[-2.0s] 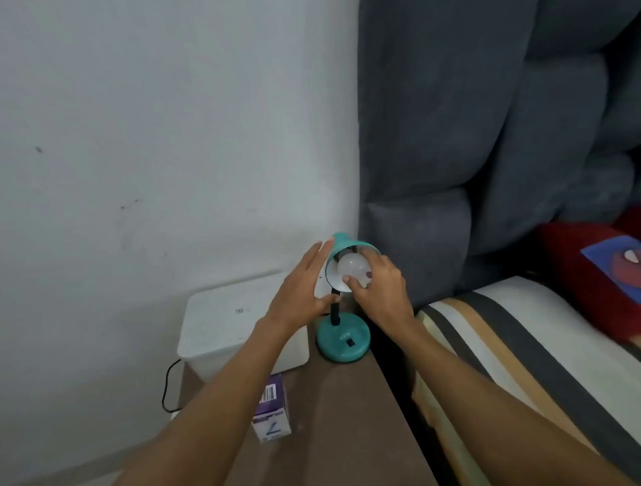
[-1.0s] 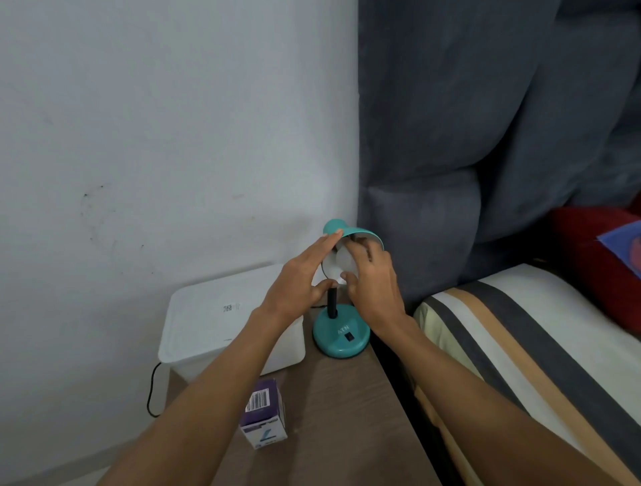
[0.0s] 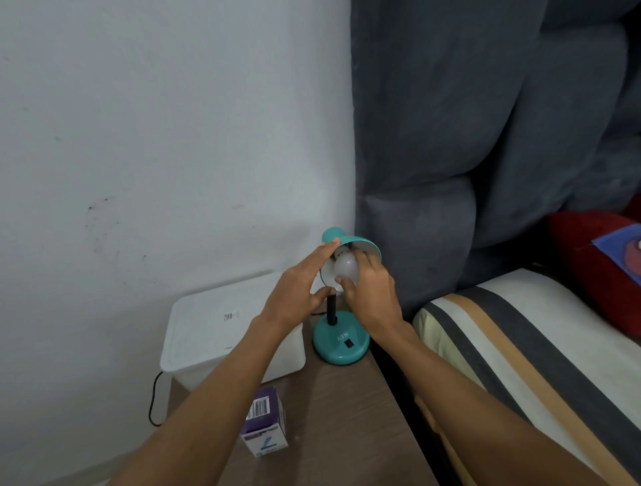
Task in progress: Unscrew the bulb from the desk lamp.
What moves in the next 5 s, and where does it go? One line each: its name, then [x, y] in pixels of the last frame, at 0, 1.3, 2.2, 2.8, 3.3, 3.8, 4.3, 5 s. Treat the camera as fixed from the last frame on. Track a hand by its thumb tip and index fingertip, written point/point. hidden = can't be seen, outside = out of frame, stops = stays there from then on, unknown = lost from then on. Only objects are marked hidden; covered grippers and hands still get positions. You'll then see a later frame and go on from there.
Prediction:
right hand: [338, 277]/[352, 250] [345, 284]/[353, 247] [356, 287]/[350, 246] [345, 279]/[350, 248] [341, 271]/[360, 249] [345, 279]/[359, 248] [348, 285]/[351, 244] [344, 278]/[356, 244]

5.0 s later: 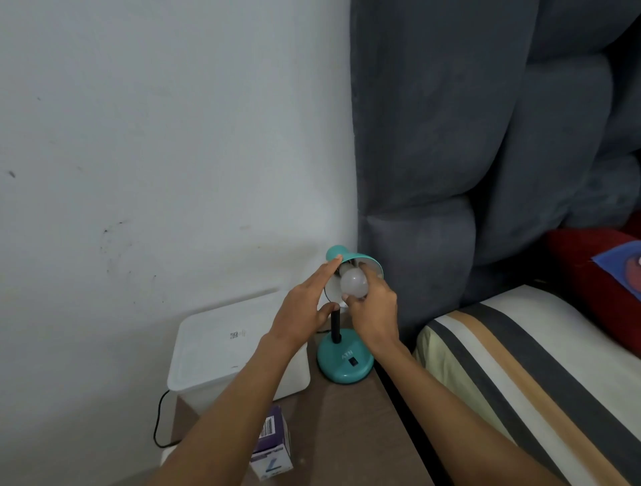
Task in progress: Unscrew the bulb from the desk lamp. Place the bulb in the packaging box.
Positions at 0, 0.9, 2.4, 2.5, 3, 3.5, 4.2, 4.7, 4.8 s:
small white light bulb: [353, 281] [352, 284] [310, 419] [314, 423] [313, 419] hidden hidden hidden hidden
purple and white bulb carton: [271, 444] [271, 444] [262, 453] [263, 452] [263, 449] [262, 452] stops
left hand: [340, 307]/[337, 256] [337, 308]/[336, 257] [284, 460]/[258, 408] [283, 458]/[256, 410] [282, 457]/[254, 409] [281, 457]/[247, 408] [280, 456]/[247, 406] [277, 456]/[240, 404] [277, 459]/[246, 406]
right hand: [347, 296]/[358, 263] [346, 297]/[350, 265] [317, 420]/[323, 381] [325, 423]/[328, 385] [324, 421]/[324, 389] [269, 431]/[261, 409] [261, 444]/[260, 428] [263, 384]/[278, 373] [263, 388]/[274, 378]

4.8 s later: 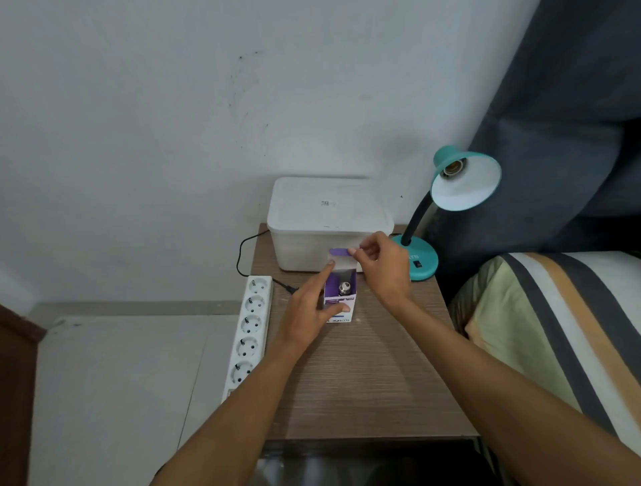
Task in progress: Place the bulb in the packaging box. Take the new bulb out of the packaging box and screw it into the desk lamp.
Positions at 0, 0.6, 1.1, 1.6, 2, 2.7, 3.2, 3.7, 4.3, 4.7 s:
larger white light bulb: [345, 289] [346, 290] [345, 287] [341, 276] [354, 269] [370, 291] [374, 301] [373, 305] [398, 280] [434, 254]
purple and white bulb carton: [340, 295] [341, 298] [339, 296] [340, 299] [341, 295] [341, 294] [340, 293] [342, 294] [335, 274] [351, 280]
left hand: [346, 307]/[329, 261] [350, 312]/[329, 263] [349, 313]/[329, 261] [347, 311]/[329, 260] [346, 312]/[327, 260] [347, 297]/[325, 258] [347, 300]/[321, 260] [345, 303]/[335, 267] [336, 281]/[329, 252] [365, 284]/[332, 237]
right hand: [352, 249]/[363, 244] [348, 288]/[338, 277] [342, 287]/[335, 279] [339, 267]/[338, 249] [351, 249]/[350, 236] [354, 252]/[351, 258] [351, 277]/[351, 270] [346, 287]/[352, 272] [390, 262]/[392, 252] [421, 268]/[436, 242]

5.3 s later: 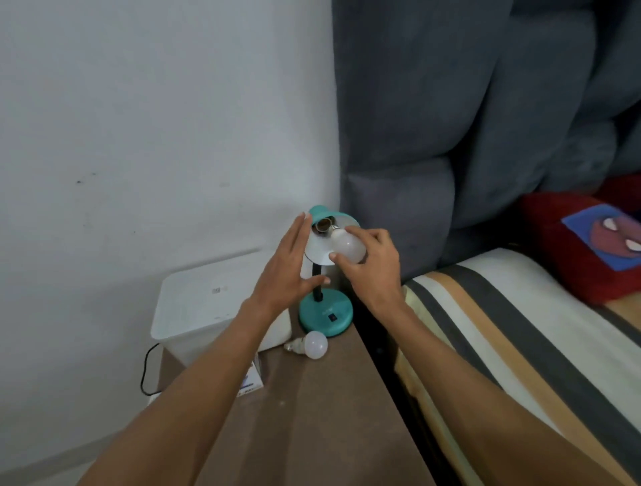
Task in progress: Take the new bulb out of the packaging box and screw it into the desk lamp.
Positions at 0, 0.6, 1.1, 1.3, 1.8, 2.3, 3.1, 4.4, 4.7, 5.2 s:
larger white light bulb: [347, 243] [333, 239] [331, 237] stops
left hand: [329, 277]/[305, 218] [322, 265]/[313, 216] stops
right hand: [332, 254]/[349, 228] [332, 260]/[340, 227] [328, 240]/[336, 222] [327, 245]/[345, 226] [325, 248]/[343, 228] [321, 250]/[339, 230] [328, 239]/[340, 221] [334, 231]/[343, 239] [320, 245]/[338, 225] [319, 244]/[333, 223]

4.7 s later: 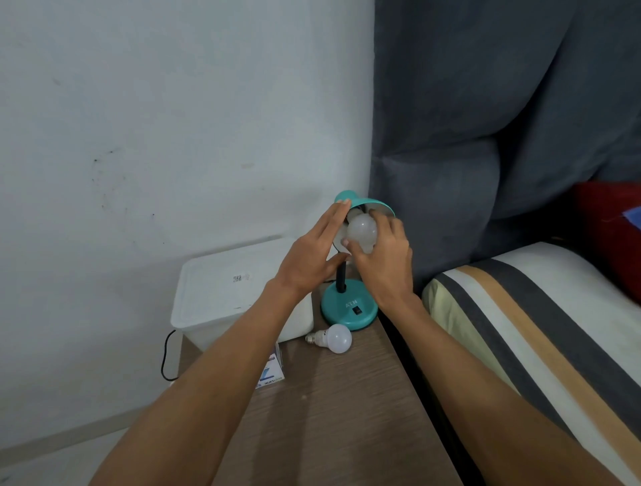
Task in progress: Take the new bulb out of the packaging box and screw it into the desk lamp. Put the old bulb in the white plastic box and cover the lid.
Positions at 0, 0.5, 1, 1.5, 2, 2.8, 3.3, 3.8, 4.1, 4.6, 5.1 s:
white plastic lid: [239, 279] [239, 279] [239, 279] [239, 279] [239, 279] [239, 279] [239, 279] [239, 279] [239, 279] [238, 280] [233, 263]
left hand: [350, 252]/[343, 202] [349, 253]/[342, 202] [350, 253]/[343, 203] [350, 253]/[344, 202] [350, 255]/[344, 203] [348, 256]/[348, 204] [337, 256]/[346, 201] [314, 276]/[310, 217] [260, 293]/[243, 248] [211, 298]/[179, 280] [208, 281]/[165, 263]
right hand: [350, 235]/[370, 213] [349, 233]/[364, 211] [349, 231]/[369, 211] [349, 232]/[367, 210] [347, 233]/[368, 211] [348, 238]/[367, 210] [350, 235]/[369, 208] [335, 225]/[350, 200] [293, 248]/[304, 222] [271, 279]/[296, 255] [270, 264]/[294, 237]

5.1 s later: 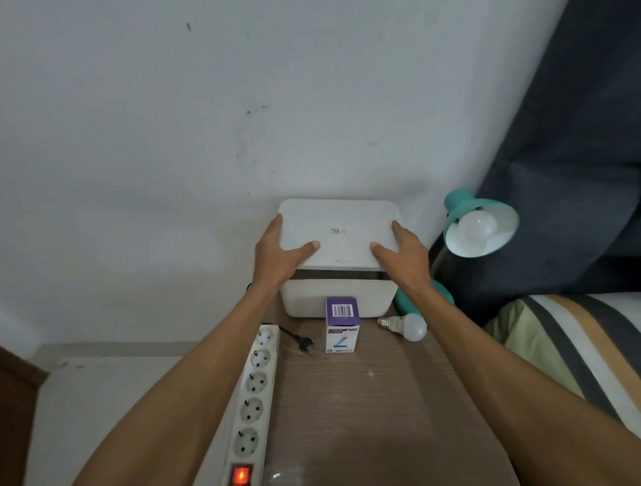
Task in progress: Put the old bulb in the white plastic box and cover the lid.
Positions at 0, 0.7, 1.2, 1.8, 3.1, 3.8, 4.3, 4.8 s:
small white light bulb: [406, 326] [406, 326] [406, 326] [406, 326] [399, 315] [352, 252] [339, 267] hidden
white plastic lid: [338, 233] [355, 366] [361, 443] stops
left hand: [316, 243]/[277, 218] [326, 389]/[273, 343] [335, 463]/[287, 412] [334, 428]/[298, 384] [332, 276]/[278, 240] [332, 276]/[291, 248] [332, 276]/[285, 243] [333, 276]/[286, 242]
right hand: [374, 242]/[397, 222] [409, 385]/[437, 345] [406, 465]/[430, 424] [408, 435]/[426, 403] [397, 321]/[402, 303] [352, 258]/[356, 239] [335, 270]/[342, 251] [342, 267]/[351, 247]

